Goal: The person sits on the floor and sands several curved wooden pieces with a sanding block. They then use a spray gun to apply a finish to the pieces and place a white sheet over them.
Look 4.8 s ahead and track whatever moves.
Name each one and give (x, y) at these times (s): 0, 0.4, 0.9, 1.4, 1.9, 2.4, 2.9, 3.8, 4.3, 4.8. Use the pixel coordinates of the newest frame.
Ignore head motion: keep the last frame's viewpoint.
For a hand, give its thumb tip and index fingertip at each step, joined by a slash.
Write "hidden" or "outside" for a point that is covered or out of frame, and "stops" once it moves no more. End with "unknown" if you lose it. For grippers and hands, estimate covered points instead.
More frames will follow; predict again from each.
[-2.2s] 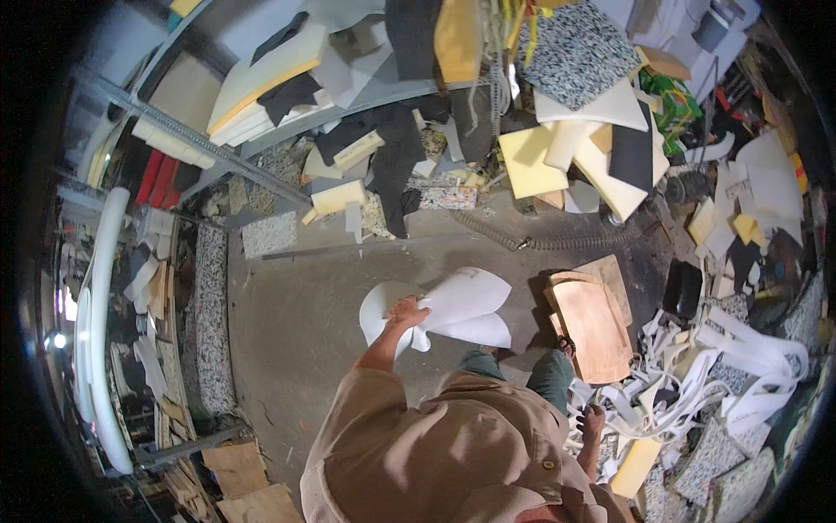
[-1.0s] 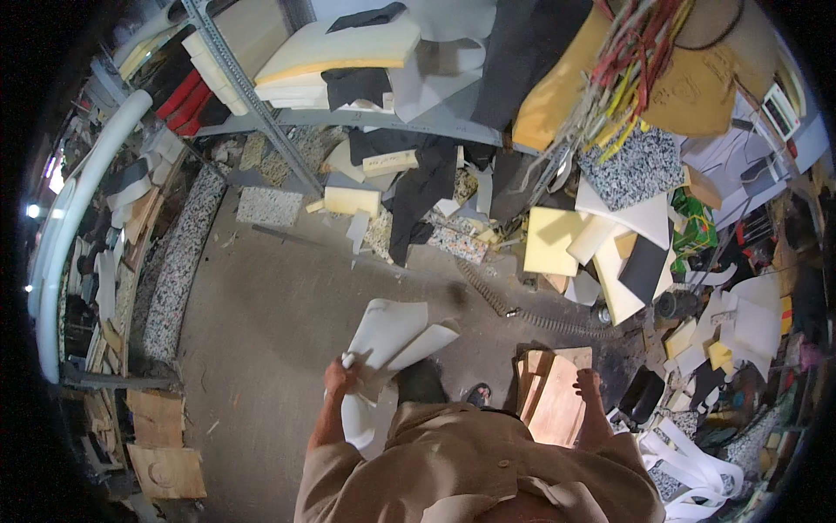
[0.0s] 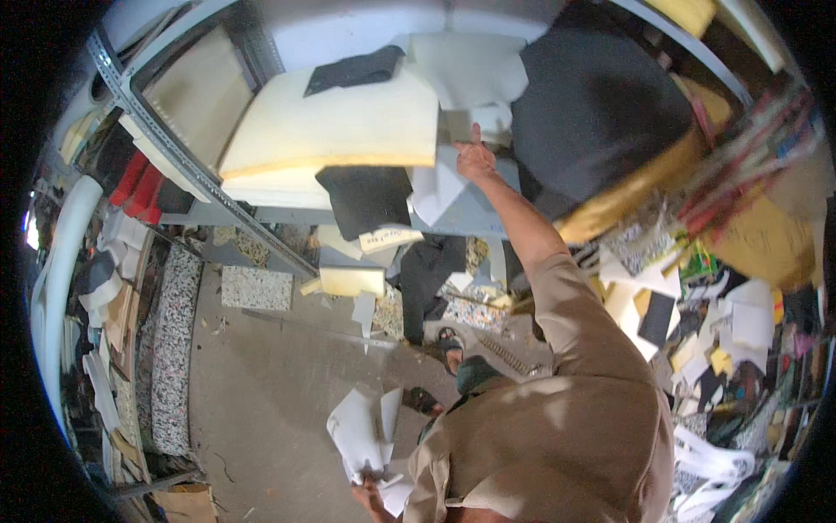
bundle of white foam sheets: (366, 445) (381, 431) (370, 405) (363, 413) (384, 428) (344, 395) (345, 398) (339, 375) (344, 385) (350, 410)
large white foam sheet: (464, 68) (473, 60) (495, 35) (469, 43) (402, 84) (397, 109) (397, 109) (397, 109) (397, 109) hidden
rectangular white foam sheet: (440, 186) (440, 186) (440, 186) (440, 186) (440, 186) (440, 186) (429, 197) (495, 262) (526, 281) (457, 100)
curled white foam strip: (486, 124) (486, 124) (486, 124) (486, 124) (486, 124) (486, 124) (486, 124) (486, 124) (486, 124) (433, 109)
left hand: (362, 474)/(359, 470) (376, 464)/(367, 466) (359, 442)/(352, 432) (353, 441)/(349, 438) (393, 463)/(388, 471) (343, 429)/(338, 423) (341, 438)/(339, 437) (322, 406)/(319, 407) (328, 414)/(324, 415) (349, 447)/(346, 447)
right hand: (461, 161)/(453, 145) (462, 95)/(464, 83) outside (423, 8)/outside (354, 153)/(361, 145) (469, 174)/(474, 180) (438, 169)/(448, 167) (531, 275)/(531, 268) (550, 256)/(552, 248) (400, 48)/(391, 25)

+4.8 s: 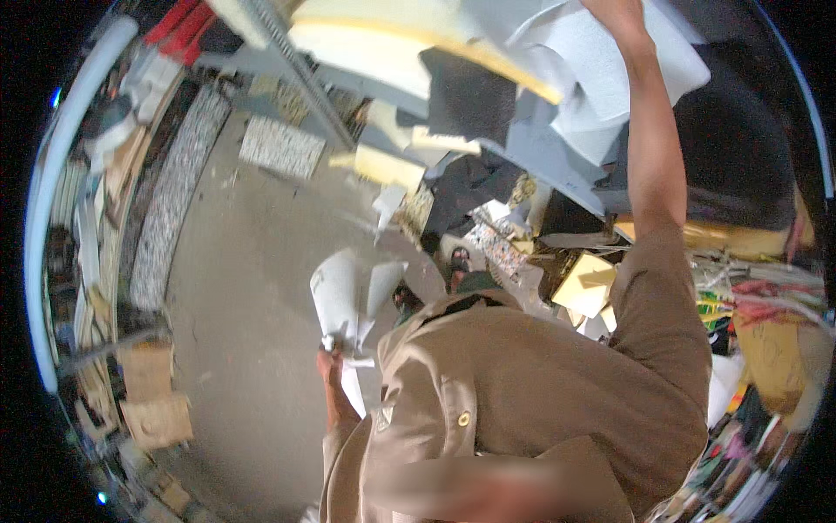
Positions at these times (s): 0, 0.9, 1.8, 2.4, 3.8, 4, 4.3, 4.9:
bundle of white foam sheets: (349, 307) (342, 325) (490, 440) (583, 468) (656, 408) (663, 424) (661, 426) (668, 423)
rectangular white foam sheet: (634, 72) (653, 136) (512, 454) (602, 482) hidden hidden hidden hidden
curled white foam strip: (562, 46) hidden (517, 393) (586, 444) hidden hidden hidden hidden
left hand: (337, 346)/(332, 344) (335, 357)/(334, 344) (471, 444)/(476, 429) (558, 474)/(556, 456) (648, 410)/(643, 406) (635, 406)/(634, 399) (609, 436)/(606, 429) (592, 475)/(589, 472)
right hand: outside (717, 130)/(723, 117) (463, 463)/(493, 447) (542, 492)/(581, 483) (646, 431)/(646, 426) (658, 434)/(653, 432) (657, 434)/(652, 434) (672, 429)/(671, 424)

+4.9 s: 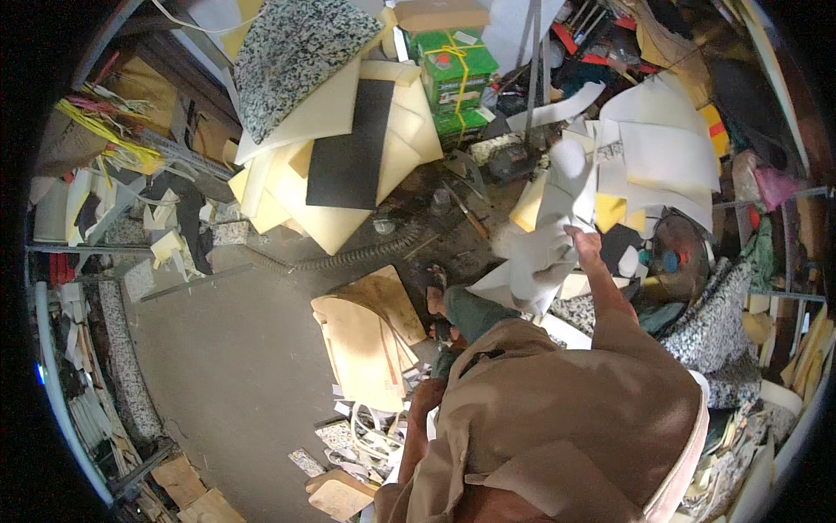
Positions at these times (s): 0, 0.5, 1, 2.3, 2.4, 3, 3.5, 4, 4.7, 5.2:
bundle of white foam sheets: (549, 229) (580, 223) (604, 236) hidden hidden (560, 174) (556, 190) (555, 188) (552, 181) (554, 180)
left hand: (447, 388)/(445, 385) (463, 386)/(461, 383) (499, 384)/(502, 380) (431, 320)/(417, 319) (437, 323)/(425, 323) (436, 336)/(419, 337) stops
right hand: (563, 232)/(569, 226) (586, 218)/(605, 210) (596, 189)/(599, 183) (476, 169)/(486, 159) (485, 176)/(495, 167) (538, 199)/(552, 191) (536, 202)/(550, 193) (531, 202)/(551, 196) (529, 202)/(541, 198) (528, 204)/(541, 199)

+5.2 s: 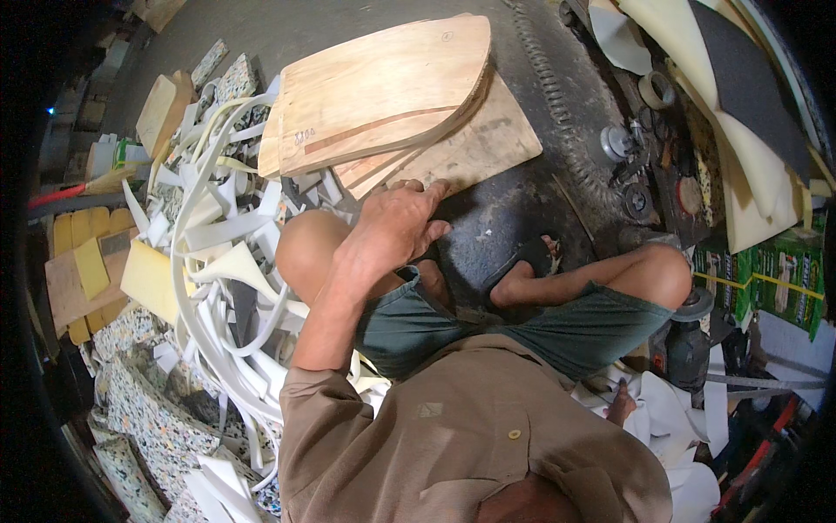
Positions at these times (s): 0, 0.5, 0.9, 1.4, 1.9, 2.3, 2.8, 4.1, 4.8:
bundle of white foam sheets: (653, 416) (651, 413) (652, 410) (654, 405) (654, 405) (651, 408) (639, 407) stops

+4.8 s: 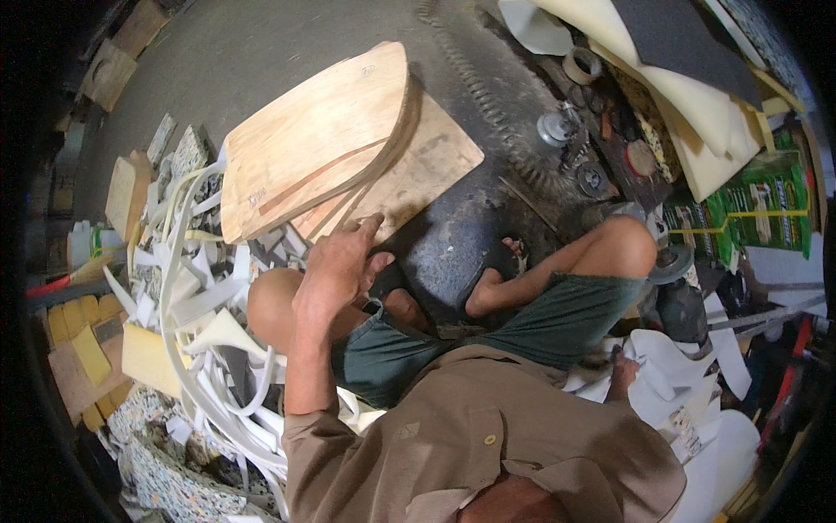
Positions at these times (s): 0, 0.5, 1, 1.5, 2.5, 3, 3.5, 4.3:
bundle of white foam sheets: (649, 373) (638, 385) (689, 434) (705, 399) (703, 367) stops
sanding block with wooden handle: (605, 122) (605, 122) (605, 122) (605, 122) (605, 122) (605, 122) (606, 116) (623, 111)
left hand: (385, 258)/(375, 220) (359, 254)/(370, 217) (369, 233)/(376, 198) (348, 237)/(349, 208) (372, 277)/(352, 228) (382, 226)/(385, 184) (346, 209)/(331, 162) (294, 166)/(292, 132)
right hand: (617, 346)/(633, 369) (622, 372)/(636, 387) (721, 445)/(720, 458) (685, 393)/(706, 390) (519, 285)/(527, 275) (541, 315)/(545, 310) (596, 129)/(610, 128) (623, 116)/(620, 121)

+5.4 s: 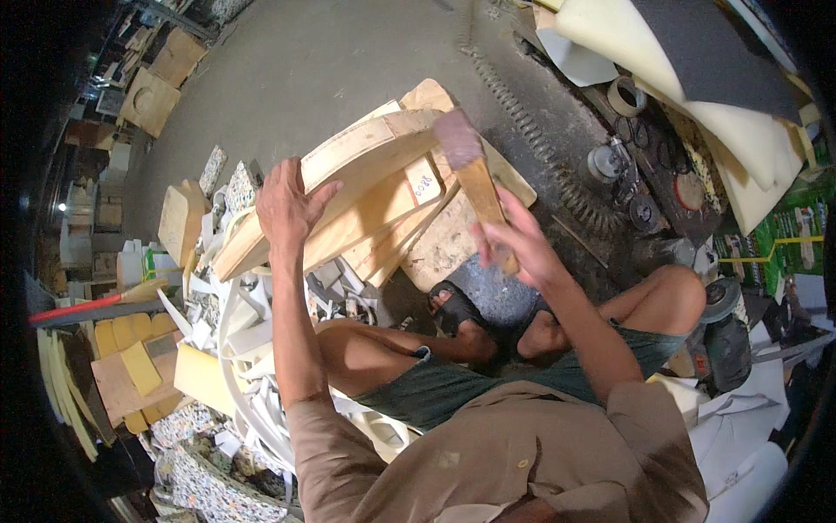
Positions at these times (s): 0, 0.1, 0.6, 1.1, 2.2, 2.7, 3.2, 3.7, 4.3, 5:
curved wooden panel: (333, 180) (338, 178) (341, 171) (352, 168) (355, 167) (347, 172) (339, 170) (338, 167) (345, 171) (351, 168)
sanding block with wooden handle: (470, 170) (471, 152) (427, 113) (462, 128) (408, 129) (432, 116) (438, 123) (399, 132) (454, 116) (463, 132)
left hand: (342, 186)/(299, 167) (343, 186)/(300, 167) (336, 183)/(294, 172) (336, 188)/(295, 176) (330, 192)/(292, 178) (338, 193)/(296, 178) (336, 180)/(294, 168) (328, 166)/(288, 157) (332, 176)/(291, 163) (332, 174)/(291, 166)
right hand: (488, 225)/(486, 190) (462, 198)/(465, 168) (456, 158)/(453, 117) (472, 155)/(475, 117) (461, 183)/(444, 142) (468, 163)/(452, 119) (441, 176)/(455, 132) (433, 190)/(436, 140) (468, 148)/(467, 115) (471, 155)/(464, 147)

